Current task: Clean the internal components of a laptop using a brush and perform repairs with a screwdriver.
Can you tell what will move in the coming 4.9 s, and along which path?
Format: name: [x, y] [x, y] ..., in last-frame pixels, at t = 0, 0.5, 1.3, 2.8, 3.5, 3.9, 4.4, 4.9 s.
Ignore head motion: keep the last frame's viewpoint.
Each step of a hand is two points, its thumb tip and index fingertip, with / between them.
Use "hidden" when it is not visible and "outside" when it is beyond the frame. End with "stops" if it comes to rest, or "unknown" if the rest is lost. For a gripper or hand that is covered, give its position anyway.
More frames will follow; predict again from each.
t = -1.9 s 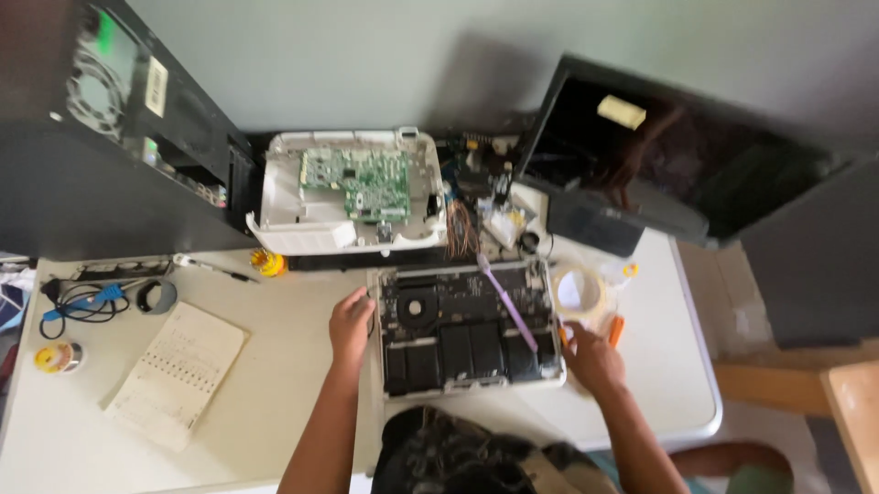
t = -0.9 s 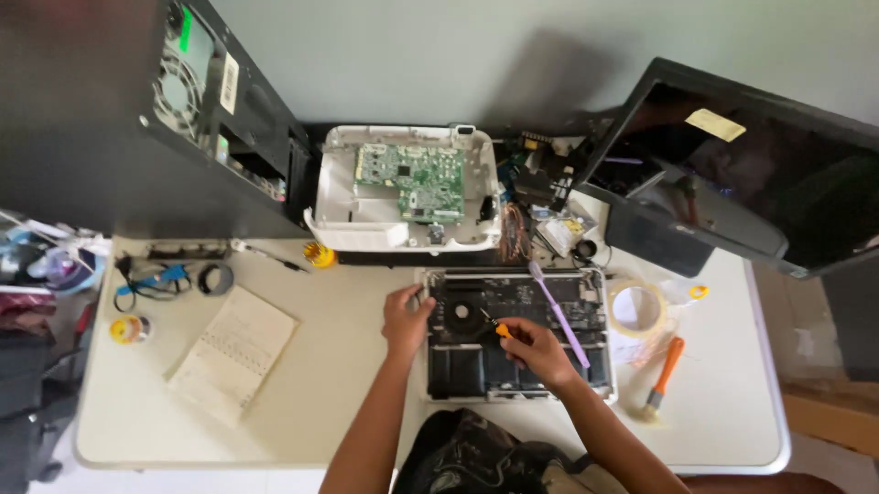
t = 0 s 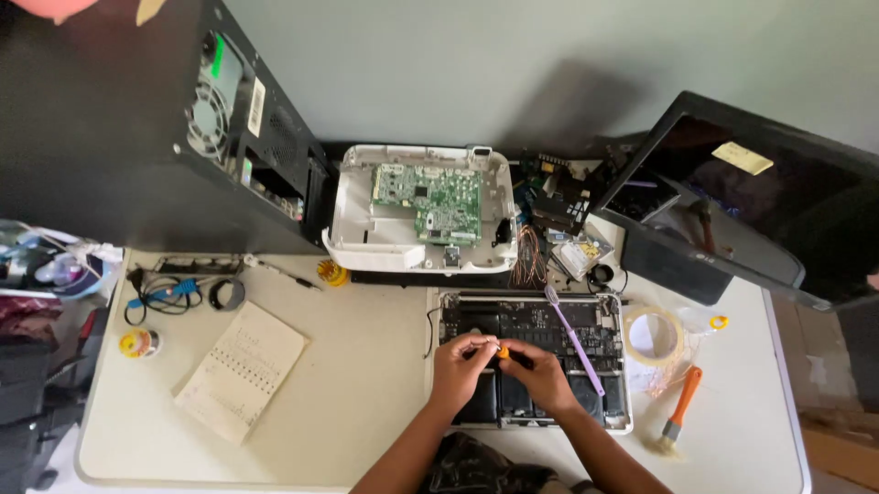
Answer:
open laptop with exposed internals: [534, 360] [534, 360] [534, 360] [527, 371] [519, 324] [524, 315] [526, 318] [529, 328]
orange and black screwdriver: [508, 354] [501, 354] [486, 311] [636, 316] [574, 329] [517, 443] [516, 438] [499, 355]
purple toothbrush: [574, 340] [574, 340] [574, 340] [574, 340] [571, 283] [485, 412] [569, 388] [569, 388]
left hand: [494, 345]/[497, 342] [481, 343]/[486, 342] [439, 300]/[438, 293] [460, 324]/[444, 305] [455, 286]/[443, 262] [454, 268]/[449, 251] [456, 270]/[448, 255] [443, 305]/[448, 279]
right hand: [502, 363]/[499, 344] [497, 363]/[498, 342] [482, 319]/[482, 301] [620, 315]/[625, 316] [574, 308]/[582, 322] [517, 415]/[515, 422] [533, 421]/[526, 420] [502, 374]/[504, 339]

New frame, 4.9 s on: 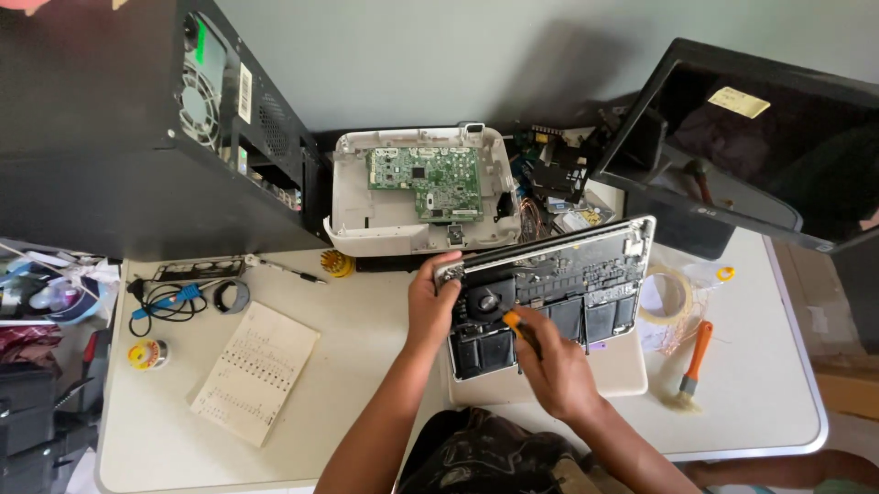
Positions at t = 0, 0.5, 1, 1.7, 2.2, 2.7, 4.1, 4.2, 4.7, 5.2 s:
open laptop with exposed internals: [544, 296] [547, 301] [548, 301] [549, 302] [550, 304] [558, 303] [553, 306] [553, 303] [555, 304] [561, 306]
orange and black screwdriver: [518, 325] [486, 325] [486, 332] [490, 342] [486, 335] [478, 329] [502, 330] [500, 327] [491, 324] [485, 323]
left hand: [456, 282]/[459, 255] [459, 290]/[465, 263] [459, 294]/[463, 264] [461, 296]/[460, 259] [463, 301]/[455, 256] [468, 306]/[462, 258] [467, 308]/[458, 261] [465, 304]/[456, 259] [468, 303]/[460, 259] [471, 309]/[466, 266]
right hand: [523, 344]/[521, 309] [488, 354]/[476, 326] [477, 363]/[471, 325] [479, 356]/[472, 319] [482, 353]/[484, 318] [452, 381]/[477, 327] [510, 352]/[494, 340] [511, 352]/[491, 337] [488, 345]/[490, 332] [475, 357]/[475, 340]

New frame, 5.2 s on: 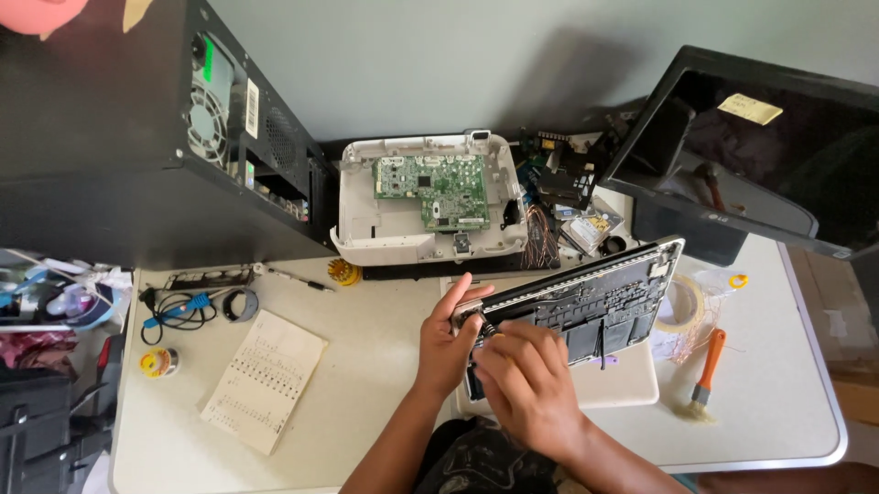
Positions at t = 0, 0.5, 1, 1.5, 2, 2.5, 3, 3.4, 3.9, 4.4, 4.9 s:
open laptop with exposed internals: [567, 314] [569, 316] [564, 317] [569, 316] [549, 317] [535, 321] [535, 329] [532, 337] [523, 350] [519, 340] [520, 337]
orange and black screwdriver: [489, 333] [509, 343] [496, 350] [490, 335] [517, 338] [616, 381] [641, 371] [662, 362] [634, 331] [596, 343] [622, 277]
purple toothbrush: [604, 360] [604, 360] [604, 360] [604, 360] [604, 360] [604, 360] [616, 397] [619, 336] [604, 294] [536, 327] [543, 323]
left hand: [476, 317]/[470, 274] [476, 324]/[471, 279] [467, 325]/[468, 282] [474, 322]/[472, 280] [454, 308]/[445, 274] [438, 304]/[434, 279] [436, 308]/[433, 282] [446, 320]/[432, 307] [434, 305]/[407, 291] [450, 284]/[426, 269] [463, 303]/[418, 292]
right hand: [480, 368]/[480, 351] [516, 355]/[513, 342] [509, 367]/[496, 341] [517, 374]/[495, 335] [504, 355]/[513, 311] [598, 382]/[614, 365] [634, 403]/[630, 396] [647, 359]/[651, 358] [621, 329]/[628, 327] [575, 340]/[590, 317] [612, 284]/[621, 261]

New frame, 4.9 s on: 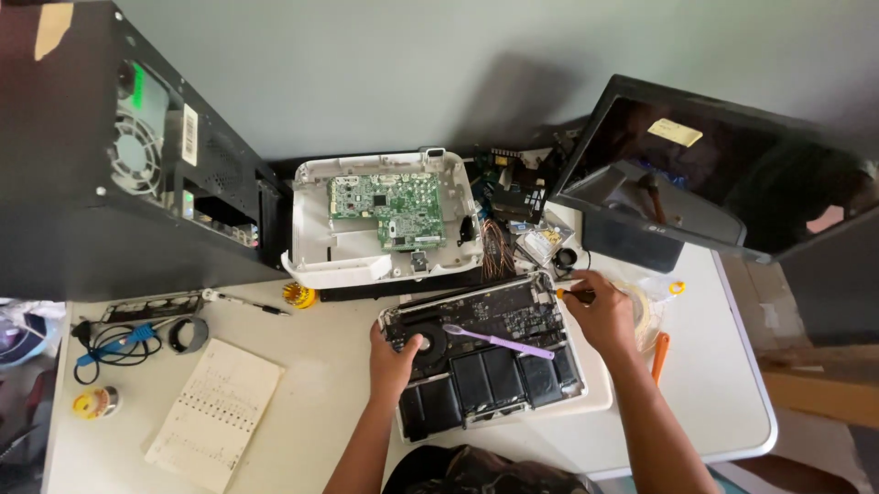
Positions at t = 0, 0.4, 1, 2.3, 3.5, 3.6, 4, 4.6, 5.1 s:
orange and black screwdriver: [574, 294] [575, 263] [569, 269] [582, 280] [560, 262] [558, 271] [556, 273] [555, 255] [557, 264]
right hand: [566, 301]/[572, 279] [569, 270]/[579, 253] [562, 273]/[570, 256] [588, 279]/[597, 273] [549, 276]/[553, 267] [551, 282]/[550, 273] [559, 269]/[570, 266] [546, 259]/[561, 233] [560, 263]/[560, 242]

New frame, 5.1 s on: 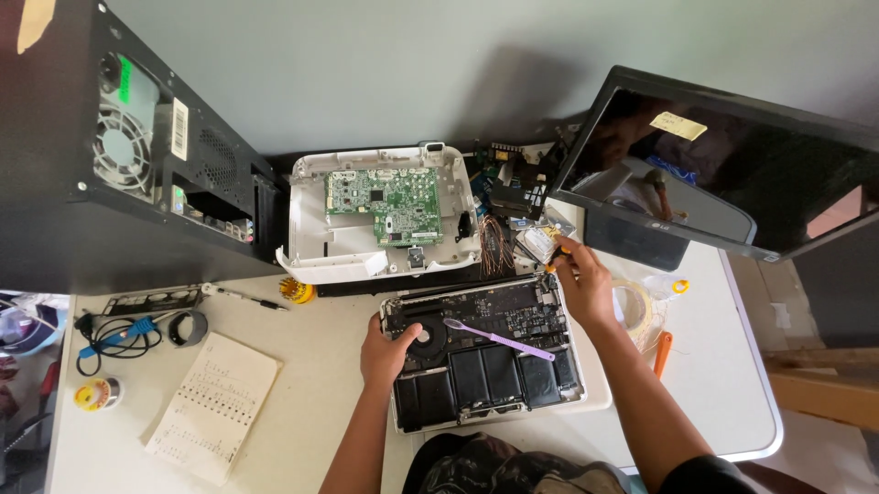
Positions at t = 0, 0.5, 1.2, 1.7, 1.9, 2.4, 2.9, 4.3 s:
right hand: [557, 259]/[557, 239] [570, 262]/[560, 252] [567, 266]/[577, 244] [563, 273]/[573, 256] [565, 274]/[572, 256] [552, 275]/[559, 261] [555, 260]/[555, 254] [552, 264]/[552, 254]

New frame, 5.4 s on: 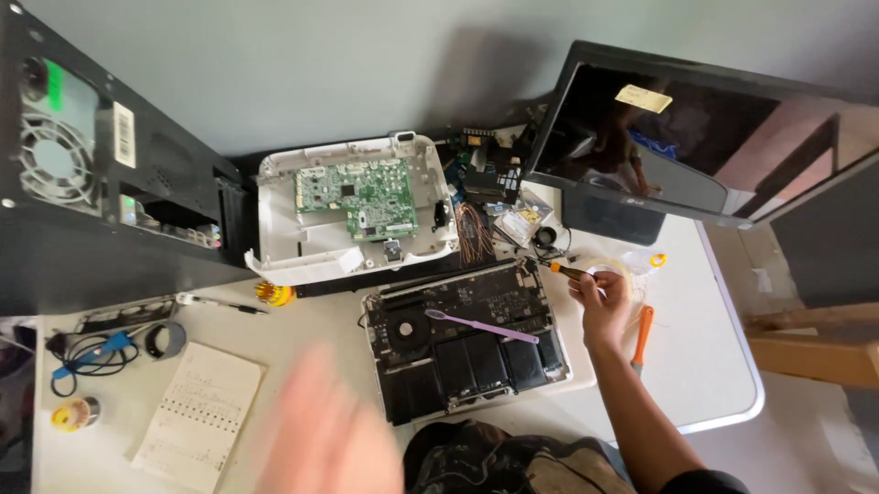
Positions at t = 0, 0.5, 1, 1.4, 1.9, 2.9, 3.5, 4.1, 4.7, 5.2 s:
orange and black screwdriver: [567, 272] [559, 269] [550, 270] [544, 274] [546, 266] [585, 300] [584, 258] [567, 236] [540, 250] [523, 249]
right hand: [586, 276]/[594, 276] [558, 273]/[569, 261] [550, 273]/[558, 261] [547, 275]/[552, 263] [542, 271]/[552, 253] [585, 304]/[589, 297] [576, 269]/[592, 247] [562, 240]/[574, 217] [529, 253]/[531, 241] [517, 254]/[533, 229]

